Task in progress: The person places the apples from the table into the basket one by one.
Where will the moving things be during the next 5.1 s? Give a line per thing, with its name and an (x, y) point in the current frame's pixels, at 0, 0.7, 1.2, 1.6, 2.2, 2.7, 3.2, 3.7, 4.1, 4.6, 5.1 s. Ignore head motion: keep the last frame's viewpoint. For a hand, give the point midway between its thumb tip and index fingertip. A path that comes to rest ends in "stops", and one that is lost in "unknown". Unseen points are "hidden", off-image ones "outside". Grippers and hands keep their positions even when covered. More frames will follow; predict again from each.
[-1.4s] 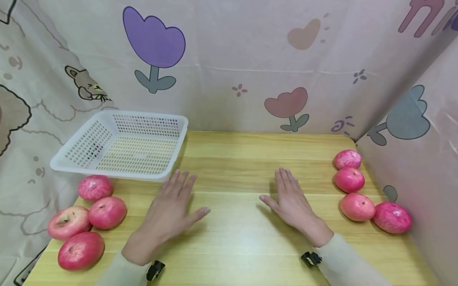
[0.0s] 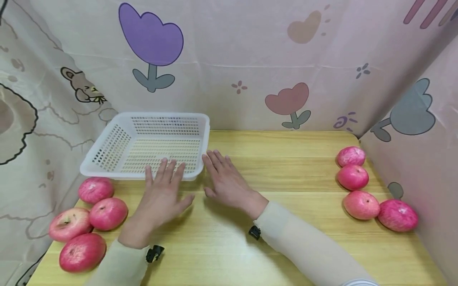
white plastic basket: (152, 147) (173, 148) (197, 149) (217, 151) (232, 156) (235, 159) (240, 159) stops
left hand: (182, 181) (182, 181) (164, 175) (171, 178) (190, 189) (191, 186) (192, 176) (192, 175) unknown
right hand: (199, 172) (219, 171) (245, 172) (267, 176) (287, 180) (290, 183) (297, 184) (298, 180) (299, 177) (299, 176) (325, 173)

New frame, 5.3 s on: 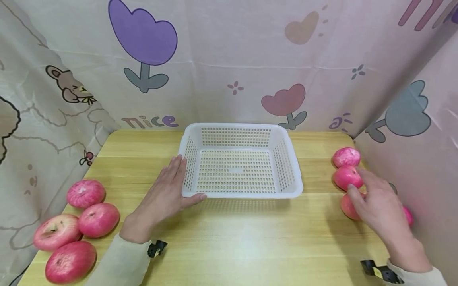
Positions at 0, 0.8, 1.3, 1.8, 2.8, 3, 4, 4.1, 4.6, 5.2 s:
dark red apple: (398, 215) hidden hidden (389, 207) (317, 145) (286, 138) (219, 145) (217, 147) (211, 151) (208, 149)

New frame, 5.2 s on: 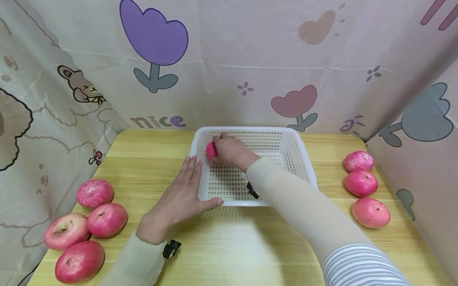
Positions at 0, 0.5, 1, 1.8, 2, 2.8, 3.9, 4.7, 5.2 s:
right hand: (207, 150) (206, 151) (206, 151) (210, 151) (214, 149) (240, 144) (331, 168) (365, 207) (366, 207)

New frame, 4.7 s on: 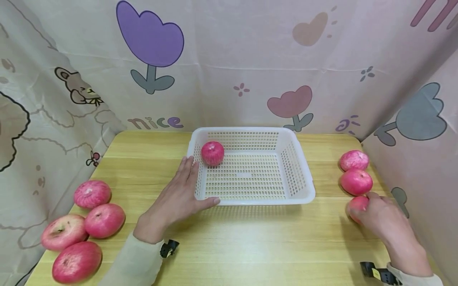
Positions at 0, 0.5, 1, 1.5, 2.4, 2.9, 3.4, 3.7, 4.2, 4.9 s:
light pink-red apple: (361, 210) (361, 210) (361, 209) (361, 209) (337, 167) (271, 148) (252, 152) (247, 153) (244, 155) (243, 156)
right hand: (360, 206) (361, 206) (361, 205) (360, 205) (332, 163) (264, 147) (244, 150) (238, 151) (235, 153) (235, 154)

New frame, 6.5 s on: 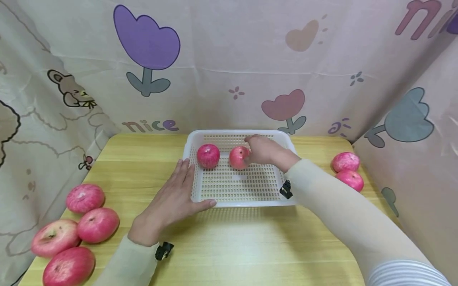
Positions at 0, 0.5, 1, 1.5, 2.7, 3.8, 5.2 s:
bright pink-red apple: (349, 181) (349, 181) (349, 181) (349, 181) (344, 183) (316, 147) (268, 156)
right hand: (240, 151) (261, 149) (307, 150) (340, 161) (342, 178) (311, 144) (260, 156)

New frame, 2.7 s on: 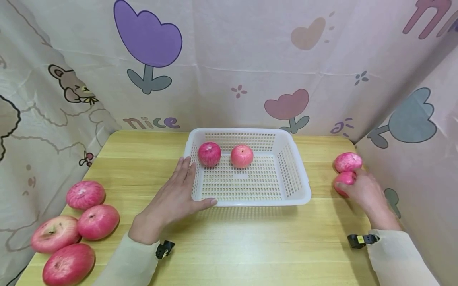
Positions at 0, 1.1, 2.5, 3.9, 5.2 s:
bright pink-red apple: (347, 184) (319, 147) (270, 156) stops
right hand: (345, 178) (314, 144) (262, 155) (261, 156) (278, 148)

